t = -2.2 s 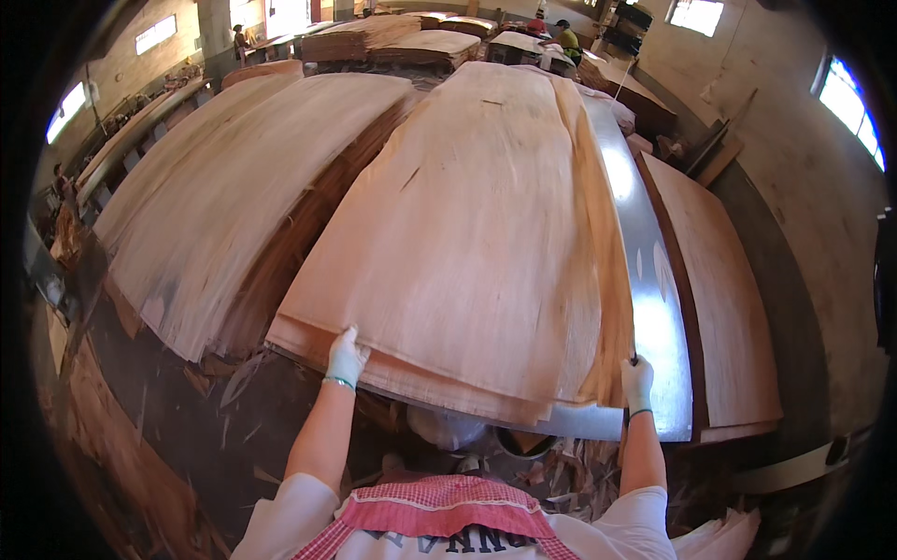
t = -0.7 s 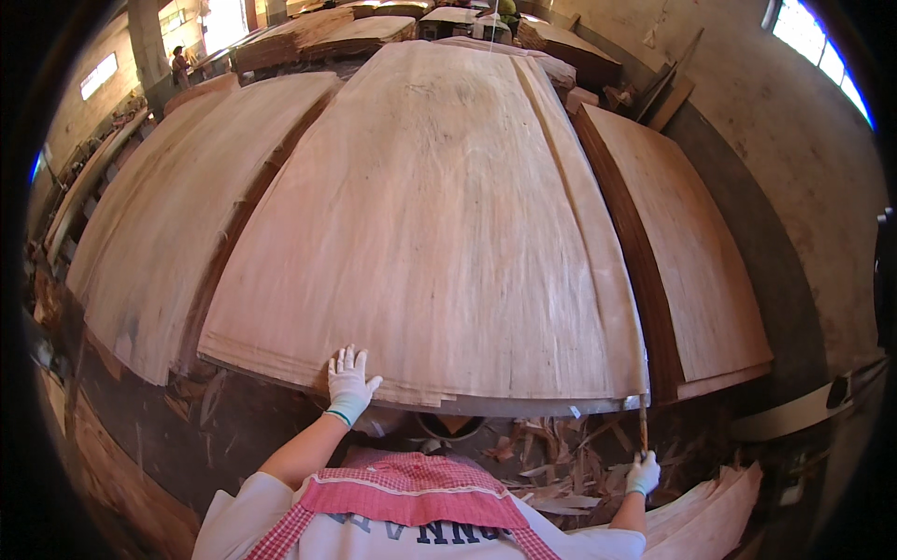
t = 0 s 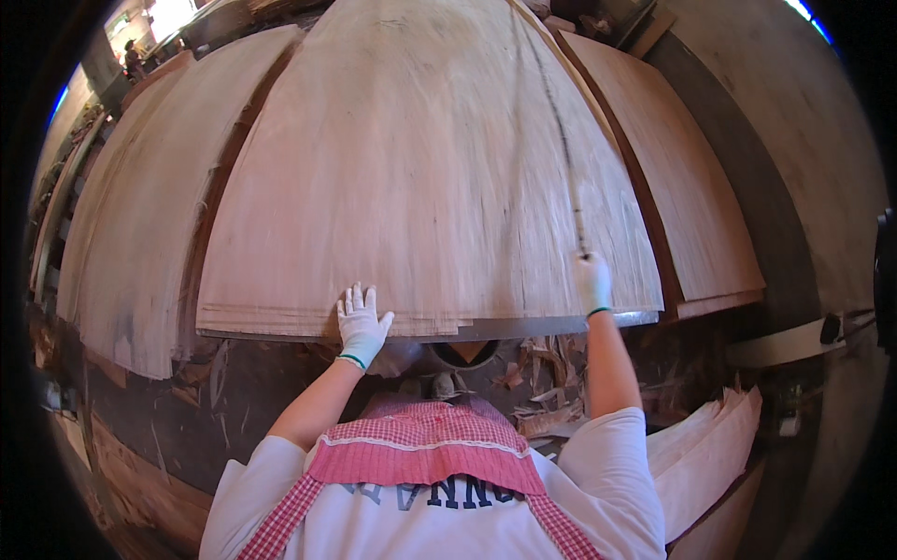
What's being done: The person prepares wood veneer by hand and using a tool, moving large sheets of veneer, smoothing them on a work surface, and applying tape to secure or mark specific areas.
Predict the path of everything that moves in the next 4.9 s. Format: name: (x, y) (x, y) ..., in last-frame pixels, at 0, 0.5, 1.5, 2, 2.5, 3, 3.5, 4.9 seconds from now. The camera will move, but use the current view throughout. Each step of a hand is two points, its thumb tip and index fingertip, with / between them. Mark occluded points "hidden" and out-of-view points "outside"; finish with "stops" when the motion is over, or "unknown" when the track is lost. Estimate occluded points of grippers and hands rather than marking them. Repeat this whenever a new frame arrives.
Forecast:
long thin bamboo stick: (561, 133) (421, 127) hidden hidden hidden hidden hidden (243, 165)
black utility knife: (583, 256) (419, 351) (596, 508) (582, 543) outside (505, 551) (552, 527) hidden
long pink veneer strip: (701, 455) (701, 455) (701, 455) (701, 455) (705, 508) (721, 491) (744, 491) (757, 216)
left hand: (388, 316)/(370, 288) (399, 266)/(391, 273) (580, 303)/(581, 291) (642, 486)/(618, 492) (656, 458)/(644, 462) (668, 462)/(665, 460) (701, 480)/(697, 483) (748, 185)/(749, 185)
right hand: (577, 252)/(582, 262) (406, 350)/(411, 356) (593, 508)/(598, 514) (581, 542)/(573, 546) (528, 559)/outside (514, 547)/(508, 547) (563, 548)/(557, 542) (800, 397)/(799, 396)

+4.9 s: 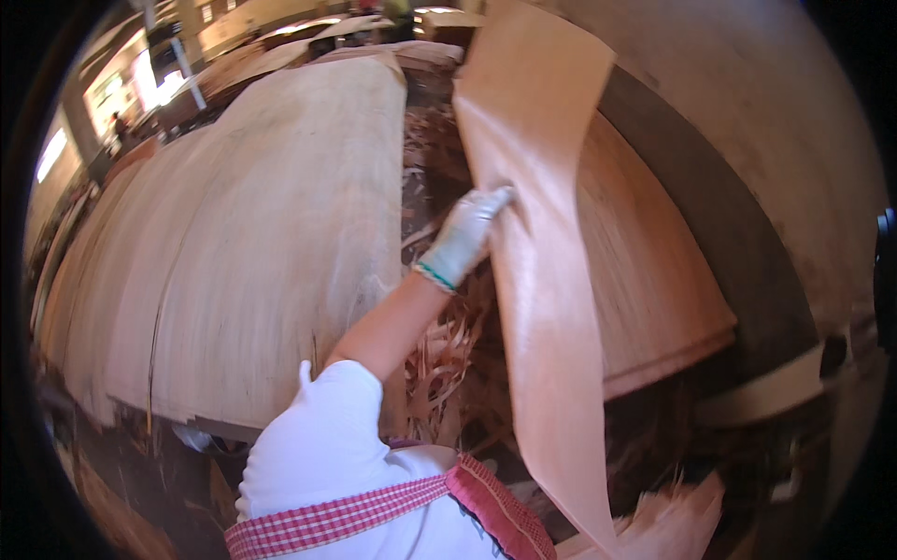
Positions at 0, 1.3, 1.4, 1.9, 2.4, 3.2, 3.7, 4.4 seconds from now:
black utility knife: hidden hidden (407, 62) (365, 104) (340, 104) (320, 114) (303, 158) (299, 153)
long pink veneer strip: (540, 238) (350, 93) (343, 91) (310, 161) (325, 172) (318, 160) (307, 172) (307, 172)
left hand: (505, 190)/(515, 189) (136, 230)/(135, 239) (142, 246)/(141, 256) (277, 279)/(273, 293) (313, 276)/(315, 291) (317, 139)/(304, 144) (297, 157)/(288, 157) (304, 151)/(287, 156)
right hand: (720, 538)/(726, 528) (409, 62)/(411, 67) (394, 58)/(395, 61) (362, 109)/(363, 110) (333, 110)/(335, 110) (318, 114)/(314, 118) (307, 153)/(308, 155) (302, 147)/(299, 149)

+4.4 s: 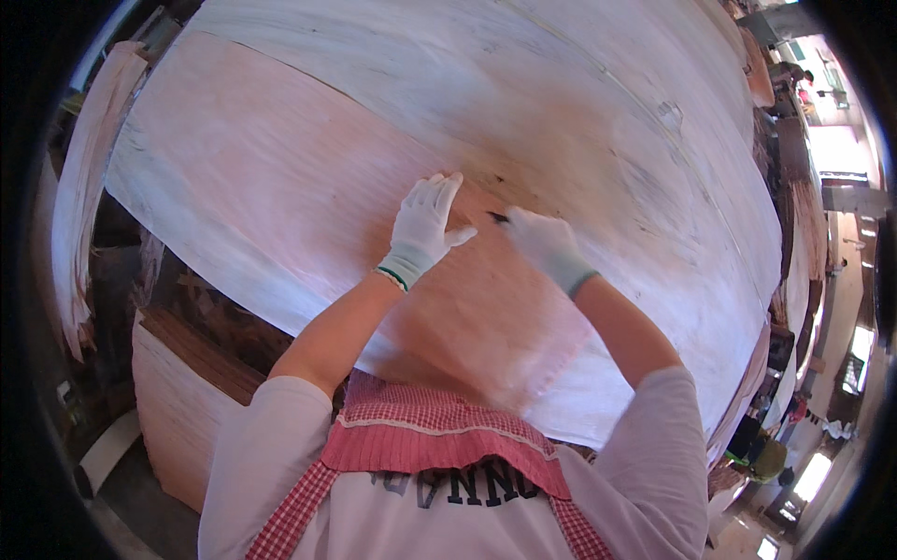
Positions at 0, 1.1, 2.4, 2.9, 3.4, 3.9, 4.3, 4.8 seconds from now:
black utility knife: (500, 218) (579, 376) (566, 402) (513, 288) hidden hidden (456, 292) (430, 333)
long pink veneer strip: (343, 203) (429, 267) (432, 90) (442, 88) stops
small pink veneer patch: hidden (543, 328) (543, 371) (486, 250) (496, 254) (506, 258) stops
piece of white tape: hidden hidden hidden hidden outside hidden (437, 271) (438, 259)
left hand: (471, 225)/(460, 180) (449, 225)/(455, 214) (463, 146)/(463, 130) unknown
right hand: (512, 230)/(517, 223) (576, 375)/(591, 368) (587, 377)/(573, 374) (529, 241)/(519, 236) unknown

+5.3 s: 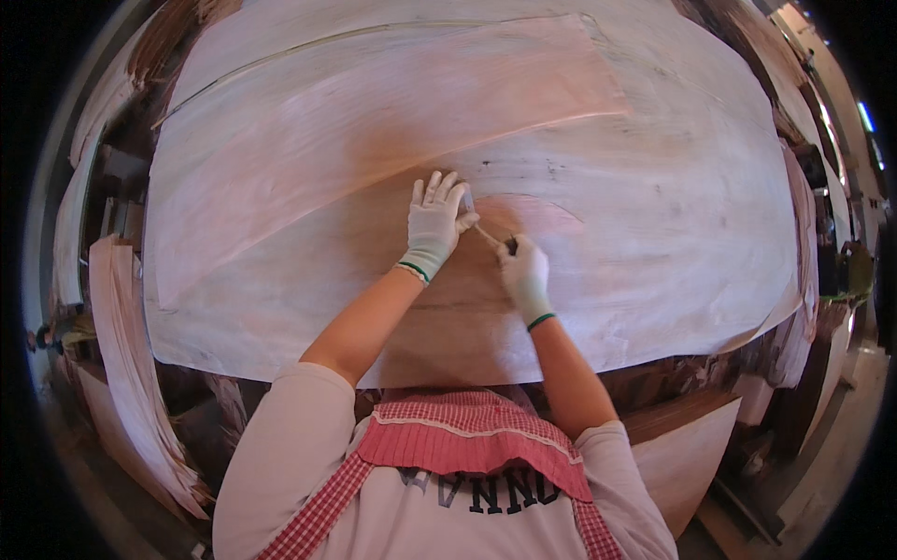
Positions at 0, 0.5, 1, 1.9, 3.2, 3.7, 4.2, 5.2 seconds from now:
large pale veneer sheet: (469, 157) (469, 157) (469, 157) (490, 220) (451, 163) (450, 148) (439, 192) (412, 231)
black utility knife: (512, 248) (563, 255) (601, 248) (659, 379) (574, 276) (545, 241) (655, 294) (664, 306)
leaf-shaped veneer scrap: hidden hidden hidden hidden (515, 205) (510, 207) (431, 364) (431, 364)
left hand: (471, 213)/(462, 188) (534, 265)/(544, 232) (569, 221)/(572, 196) (293, 382)/(297, 377) (259, 141)/(268, 143) (251, 127)/(255, 131) (259, 258)/(265, 247) (312, 316)/(320, 311)
right hand: (501, 245)/(510, 252) (552, 249)/(557, 259) (589, 251)/(599, 261) (674, 355)/(671, 356) (564, 247)/(558, 256) (535, 213)/(529, 219) (696, 271)/(671, 274) (677, 282)/(671, 287)

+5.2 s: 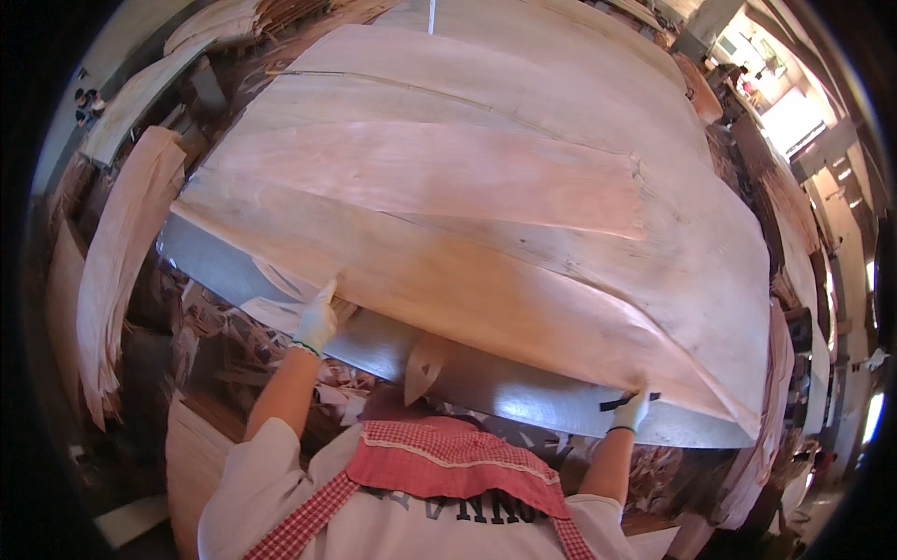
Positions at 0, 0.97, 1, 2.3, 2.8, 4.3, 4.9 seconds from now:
large pale veneer sheet: (462, 252) (514, 286) (512, 291) (457, 285) (497, 313) (444, 211) (444, 211)
long thin bamboo stick: (498, 111) (543, 133) (544, 132) (464, 342) (487, 390) (514, 219) (489, 117)
black utility knife: (626, 402) (610, 430) (611, 432) (622, 427) hidden (580, 423) (587, 421)
long pink veneer strip: (435, 171) (435, 171) (435, 171) (435, 171) (435, 171) (451, 332) (427, 318)
left hand: (337, 289)/(344, 290) (469, 109)/(472, 105) (468, 105)/(471, 102) (353, 355)/(359, 348) (319, 408)/(324, 399) (431, 222)/(424, 211) (491, 217)/(491, 210)
right hand: (643, 383)/(637, 386) (630, 412)/(628, 412) (631, 412)/(628, 413) (637, 411)/(632, 415) (610, 462)/(609, 461) (594, 395)/(590, 399) (596, 398)/(593, 399)

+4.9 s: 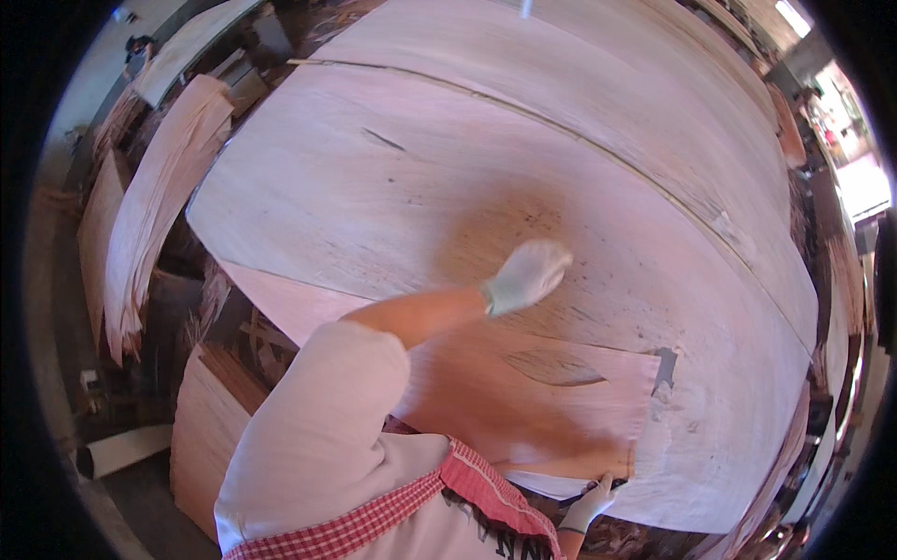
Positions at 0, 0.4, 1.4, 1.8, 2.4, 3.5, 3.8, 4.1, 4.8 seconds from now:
black utility knife: (594, 491) (629, 437) (436, 486) (460, 533) (737, 533) (649, 420) (616, 422) (627, 432) (377, 227)
long pink veneer strip: (462, 378) (458, 368) (298, 297) (274, 331) (655, 348) (546, 305) (508, 309) (493, 299) (420, 298)
left hand: (561, 273)/(564, 264) (533, 462)/(529, 410) unknown
right hand: (611, 472)/(608, 471) (644, 414)/(642, 420) (420, 506)/(426, 462) (442, 539)/(439, 512) (731, 530)/(735, 523) (648, 421)/(652, 416) (622, 429)/(627, 421) (629, 412)/(624, 412) (385, 240)/(394, 239)

